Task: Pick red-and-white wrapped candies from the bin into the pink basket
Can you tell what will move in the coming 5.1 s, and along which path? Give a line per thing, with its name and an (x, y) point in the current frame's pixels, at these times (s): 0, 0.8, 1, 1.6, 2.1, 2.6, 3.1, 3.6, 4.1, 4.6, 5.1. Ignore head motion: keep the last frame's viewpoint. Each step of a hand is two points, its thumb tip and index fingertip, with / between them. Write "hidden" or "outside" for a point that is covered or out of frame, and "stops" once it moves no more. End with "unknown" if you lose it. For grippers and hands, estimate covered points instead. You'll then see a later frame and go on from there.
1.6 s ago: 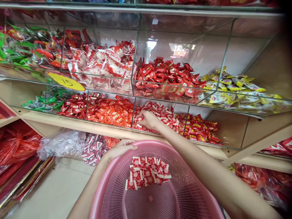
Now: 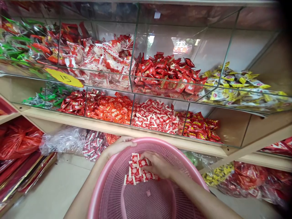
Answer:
red-and-white wrapped candies: (143, 162) (155, 161) (155, 162) (154, 163) hidden hidden hidden hidden hidden hidden hidden
right hand: (143, 168)/(142, 163) (157, 165)/(155, 159) (156, 168)/(156, 162) (156, 168)/(155, 161) (152, 159)/(152, 155) (147, 120)/(139, 120) (142, 125)/(142, 122) (149, 115)/(151, 115) (156, 122)/(153, 119) stops

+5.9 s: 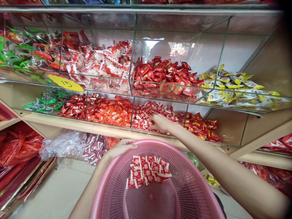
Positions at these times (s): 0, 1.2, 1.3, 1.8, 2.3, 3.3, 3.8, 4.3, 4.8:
red-and-white wrapped candies: (151, 122) (157, 160) (157, 160) (147, 156) (144, 158) hidden hidden hidden hidden
right hand: (150, 129)/(152, 126) (163, 160)/(160, 157) (163, 162)/(160, 158) (150, 160)/(149, 156) (145, 159)/(143, 154) (147, 128)/(142, 122) (148, 126)/(144, 122) (149, 125)/(144, 120) (146, 127)/(142, 122)

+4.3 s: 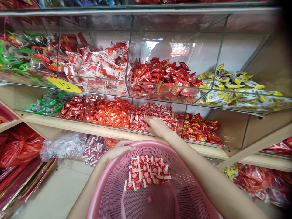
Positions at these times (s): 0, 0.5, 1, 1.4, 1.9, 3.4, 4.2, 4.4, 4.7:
red-and-white wrapped candies: hidden (146, 125) (147, 127) (150, 128) (151, 159) (153, 168) (152, 168) (158, 171) hidden
right hand: (148, 126)/(143, 122) (144, 129)/(141, 123) (143, 131)/(141, 126) (149, 133)/(145, 127) (152, 160)/(150, 158) (156, 173)/(156, 172) (157, 172)/(155, 172) (161, 176)/(158, 172) (163, 184)/(158, 178)

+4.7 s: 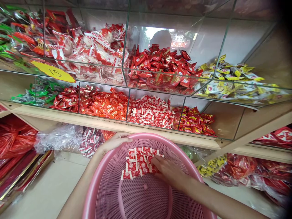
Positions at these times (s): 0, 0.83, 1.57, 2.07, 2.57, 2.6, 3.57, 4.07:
red-and-white wrapped candies: hidden hidden hidden hidden hidden hidden (149, 114) (147, 156)
right hand: (158, 173)/(153, 167) (151, 196)/(145, 195) (148, 116)/(150, 116) unknown

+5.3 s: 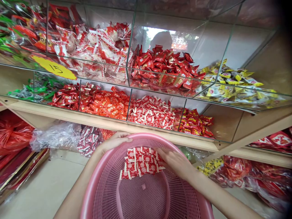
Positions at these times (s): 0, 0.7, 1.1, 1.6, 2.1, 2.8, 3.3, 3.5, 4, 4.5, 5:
pink plastic basket: (146, 179) (145, 179) (145, 180) (146, 180) (146, 179) (145, 173) stops

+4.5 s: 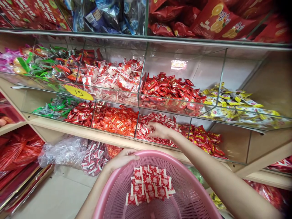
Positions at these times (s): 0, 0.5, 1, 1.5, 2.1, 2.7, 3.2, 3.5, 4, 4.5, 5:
pink plastic basket: (154, 196) (154, 197) (154, 198) (154, 200) (154, 202) stops
red-and-white wrapped candies: hidden hidden (146, 132) (145, 132) (154, 131) (148, 166) (143, 170) (146, 167) (145, 168) (145, 169) (148, 168)
right hand: (148, 136)/(148, 131) (149, 135)/(148, 130) (146, 138)/(147, 137) (145, 139)/(143, 135) (153, 138)/(152, 134) (148, 171)/(144, 165) (142, 174)/(136, 166) (147, 168)/(142, 165) (145, 170)/(145, 170) (145, 170)/(146, 170) (150, 167)/(150, 168)

